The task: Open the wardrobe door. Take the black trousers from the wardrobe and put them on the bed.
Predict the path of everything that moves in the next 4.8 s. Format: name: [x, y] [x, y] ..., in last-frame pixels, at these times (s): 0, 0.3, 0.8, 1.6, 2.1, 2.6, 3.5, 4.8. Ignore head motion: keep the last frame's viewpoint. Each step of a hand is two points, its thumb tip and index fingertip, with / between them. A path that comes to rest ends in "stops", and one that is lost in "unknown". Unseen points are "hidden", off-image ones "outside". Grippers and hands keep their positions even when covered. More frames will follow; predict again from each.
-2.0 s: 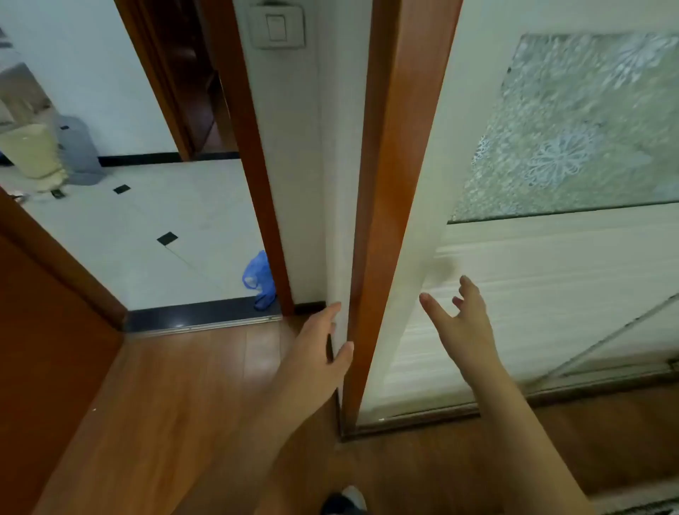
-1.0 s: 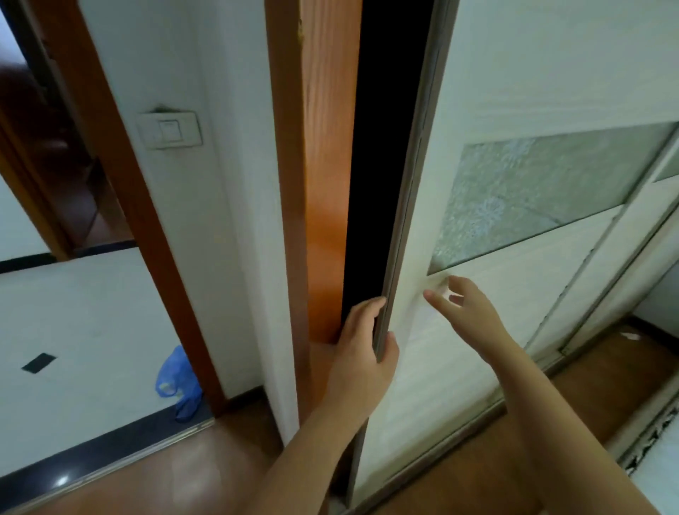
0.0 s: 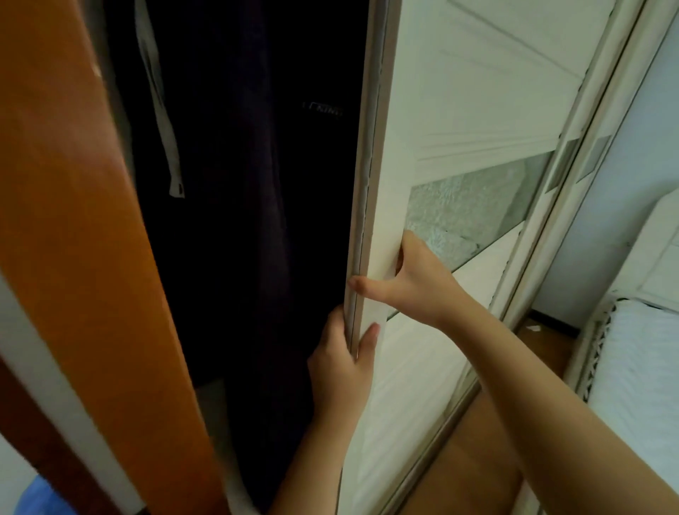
white sliding wardrobe door: [467, 218] [496, 198] [541, 169] [566, 161] [569, 167] [548, 183] stops
black drawstring trousers on purple hanger: [217, 212] [217, 212] [217, 212] [217, 212] [217, 212] [217, 212] [217, 212] [235, 130]
left hand: [384, 326]/[351, 294] [432, 285]/[399, 272] [493, 241]/[460, 239] [524, 218]/[496, 219] [512, 233]/[500, 221] [422, 223]/[408, 215] [304, 130]/[287, 48] [289, 150]/[277, 111]
right hand: [347, 281]/[370, 242] [404, 249]/[420, 225] [473, 215]/[481, 206] [510, 196]/[519, 196] [511, 201]/[520, 199] [444, 236]/[440, 228] outside outside

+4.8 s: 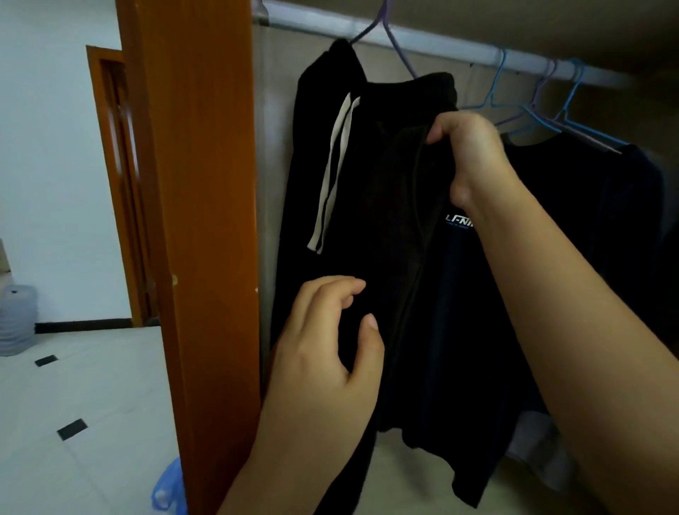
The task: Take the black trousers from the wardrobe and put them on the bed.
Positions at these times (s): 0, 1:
black drawstring trousers on purple hanger: [366, 255] outside
left hand: [378, 318]/[380, 278] [439, 449]/[417, 429]
right hand: [422, 143]/[416, 135] outside

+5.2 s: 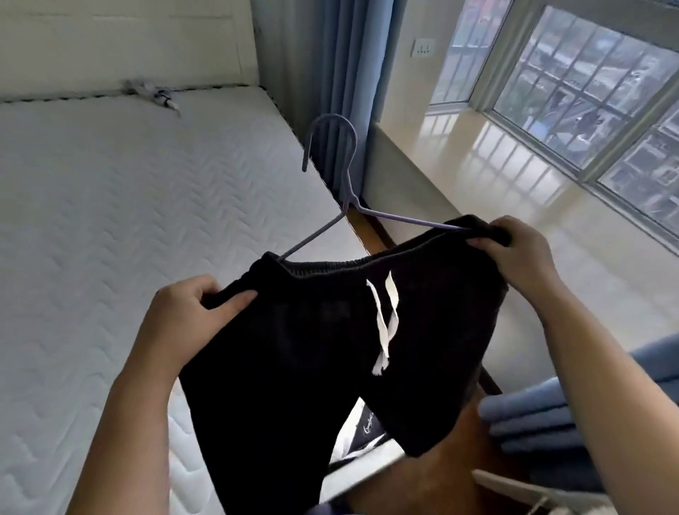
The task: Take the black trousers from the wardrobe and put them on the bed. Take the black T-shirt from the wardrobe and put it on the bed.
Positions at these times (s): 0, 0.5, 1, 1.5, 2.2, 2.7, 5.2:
black drawstring trousers on purple hanger: [345, 366] [330, 312] [317, 320] [313, 328] [318, 336] [318, 336] hidden
left hand: [253, 291]/[218, 313] [232, 217]/[221, 229] [243, 247]/[233, 256] [246, 271]/[239, 276] [275, 353]/[268, 354] [308, 452]/[312, 457] unknown
right hand: [468, 236]/[478, 234] [377, 173]/[386, 173] [339, 219]/[344, 220] [332, 242]/[337, 247] [408, 346]/[407, 336] [438, 374]/[436, 372] unknown

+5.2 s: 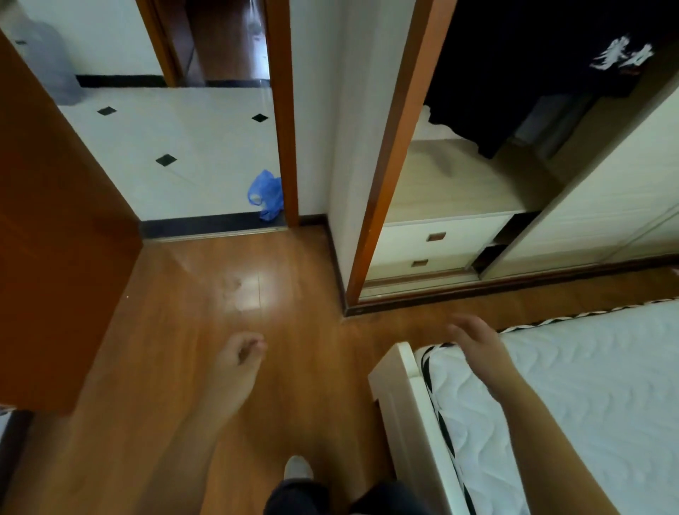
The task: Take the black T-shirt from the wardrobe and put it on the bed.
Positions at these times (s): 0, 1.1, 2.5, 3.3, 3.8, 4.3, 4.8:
black Li-Ning T-shirt on blue hanger: [499, 64] [499, 64] outside outside outside outside [612, 269]
left hand: [266, 338]/[272, 335] [526, 101]/[534, 98] outside outside outside outside outside
right hand: [450, 324]/[447, 315] [576, 166]/[575, 164] outside outside outside outside outside

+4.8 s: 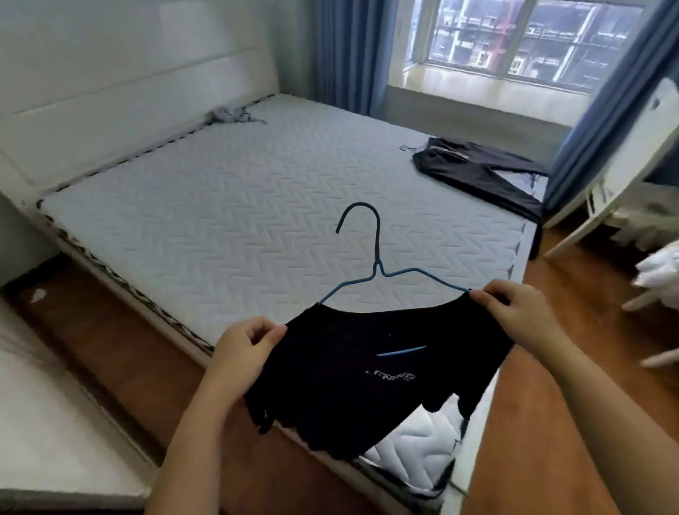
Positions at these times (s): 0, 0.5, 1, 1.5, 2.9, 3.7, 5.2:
black Li-Ning T-shirt on blue hanger: [366, 382] outside outside outside [602, 139] [457, 176] [455, 205]
left hand: [285, 325]/[286, 344] [648, 345]/[650, 361] outside [678, 234]/[677, 244] [556, 128]/[560, 136] [403, 167]/[405, 170] [464, 217]/[457, 221]
right hand: [468, 291]/[473, 302] outside outside outside [571, 101]/[578, 103] [429, 142]/[429, 144] [484, 194]/[475, 191]

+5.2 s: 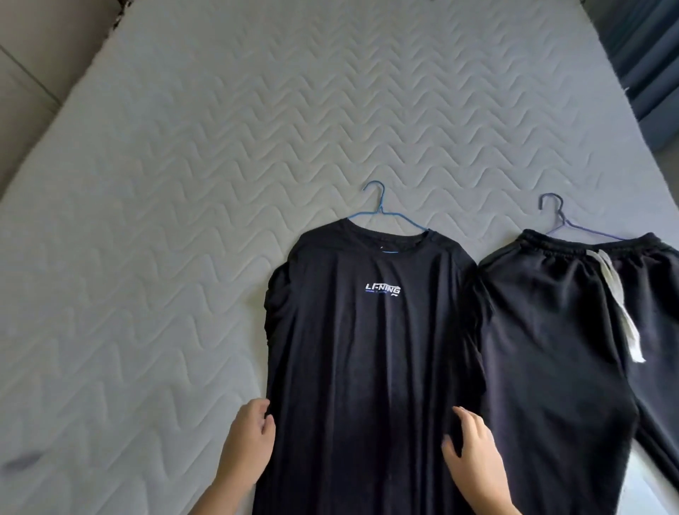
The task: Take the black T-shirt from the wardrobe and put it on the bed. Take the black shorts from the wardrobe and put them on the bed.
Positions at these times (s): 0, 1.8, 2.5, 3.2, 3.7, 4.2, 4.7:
left hand: [267, 415]/[269, 399] outside outside outside outside unknown
right hand: [444, 444]/[451, 413] outside outside outside unknown

